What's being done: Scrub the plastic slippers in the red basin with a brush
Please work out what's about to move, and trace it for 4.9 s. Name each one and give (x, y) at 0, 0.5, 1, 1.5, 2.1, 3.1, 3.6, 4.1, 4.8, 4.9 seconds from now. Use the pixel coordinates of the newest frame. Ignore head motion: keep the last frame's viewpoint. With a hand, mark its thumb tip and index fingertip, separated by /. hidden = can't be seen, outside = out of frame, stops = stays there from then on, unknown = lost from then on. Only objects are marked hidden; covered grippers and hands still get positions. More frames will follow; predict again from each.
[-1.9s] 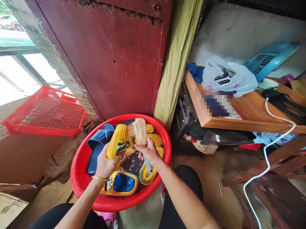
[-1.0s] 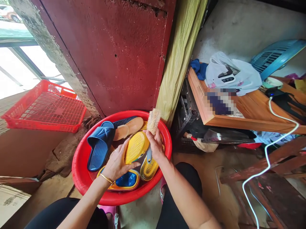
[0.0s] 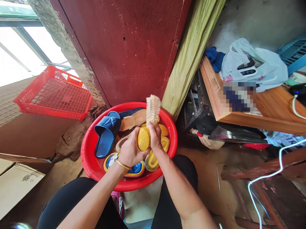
scrub brush with blue-grey handle: (153, 118) (162, 119) (181, 126) (179, 128) (142, 137) (152, 132) (134, 146) (141, 140) (157, 128) (153, 130)
large yellow slipper with green cartoon: (143, 139) (108, 121) (109, 149) stops
small yellow slipper with teal insole: (163, 130) (163, 130) (163, 130) (165, 126) (138, 141) (135, 139) (136, 135) (135, 137) (132, 135) (135, 137)
left hand: (149, 148)/(142, 129) (123, 130)/(105, 111) (145, 138)/(145, 131) (151, 130)/(153, 126) (129, 144)/(129, 141) (130, 137)/(130, 137) (129, 141)/(130, 140) (128, 139)/(129, 140) (124, 139)/(122, 133) (127, 141)/(125, 133)
right hand: (150, 121)/(148, 117) (158, 120)/(158, 120) (180, 122)/(178, 124) (177, 124)/(175, 125) (144, 150)/(147, 144) (152, 138)/(154, 137) (141, 151)/(145, 145) (144, 147)/(147, 143) (160, 134)/(158, 136) (158, 135)/(155, 135)

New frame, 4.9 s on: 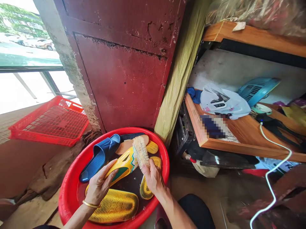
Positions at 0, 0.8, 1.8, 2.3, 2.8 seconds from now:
scrub brush with blue-grey handle: (143, 158) (146, 175) (138, 170) (132, 177) (138, 171)
small yellow slipper with teal insole: (122, 167) (128, 169) (121, 170) (117, 165) (113, 176)
left hand: (115, 172)/(114, 163) (120, 187)/(125, 172) (116, 166)/(123, 166) (123, 170)/(121, 159) (122, 174)/(120, 160)
right hand: (147, 163)/(146, 163) (145, 176)/(143, 169) (139, 180)/(138, 170) (137, 181)/(136, 170) (139, 179)/(137, 169)

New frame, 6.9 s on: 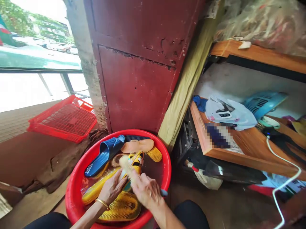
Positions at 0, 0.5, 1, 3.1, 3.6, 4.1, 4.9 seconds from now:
scrub brush with blue-grey handle: (130, 170) (147, 160) (132, 178) (126, 196) (147, 168) (143, 167) (149, 169)
small yellow double-strap slipper with blue insole: (134, 167) (129, 172) (122, 168) hidden (128, 178) (121, 178) (123, 180)
right hand: (138, 180)/(137, 167) (147, 168)/(147, 158) (139, 190)/(132, 177) (134, 215)/(125, 208) (152, 184)/(148, 167) (143, 180)/(145, 164) (149, 181)/(152, 164)

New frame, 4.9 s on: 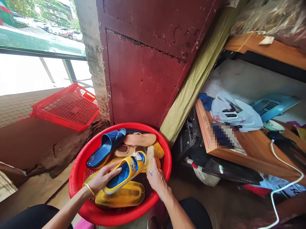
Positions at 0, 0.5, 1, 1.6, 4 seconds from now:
scrub brush with blue-grey handle: (151, 162) (147, 168) (147, 171) (146, 175) (132, 171)
small yellow double-strap slipper with blue insole: (125, 171) (123, 168) (116, 167) (119, 169) (124, 158)
left hand: (122, 169)/(125, 166) (131, 172)/(127, 170) (124, 161)/(123, 165) (127, 164)/(126, 166) (126, 162)/(123, 170)
right hand: (150, 173)/(153, 158) (147, 176)/(150, 164) unknown

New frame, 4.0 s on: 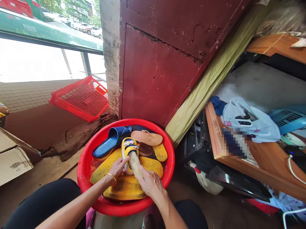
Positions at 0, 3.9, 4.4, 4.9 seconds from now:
scrub brush with blue-grey handle: (136, 167) (136, 160) (150, 155) (154, 155)
small yellow double-strap slipper with blue insole: (130, 153) (112, 142) stops
right hand: (139, 178)/(137, 168) (140, 173)/(140, 162) (148, 167)/(150, 159) (152, 164)/(153, 157)

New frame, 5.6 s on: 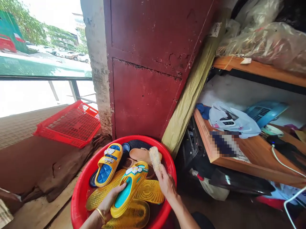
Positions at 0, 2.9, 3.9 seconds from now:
scrub brush with blue-grey handle: (157, 163) (136, 196) (154, 172)
right hand: (155, 174)/(154, 166) (140, 209)/(140, 205) (156, 186)/(156, 175)

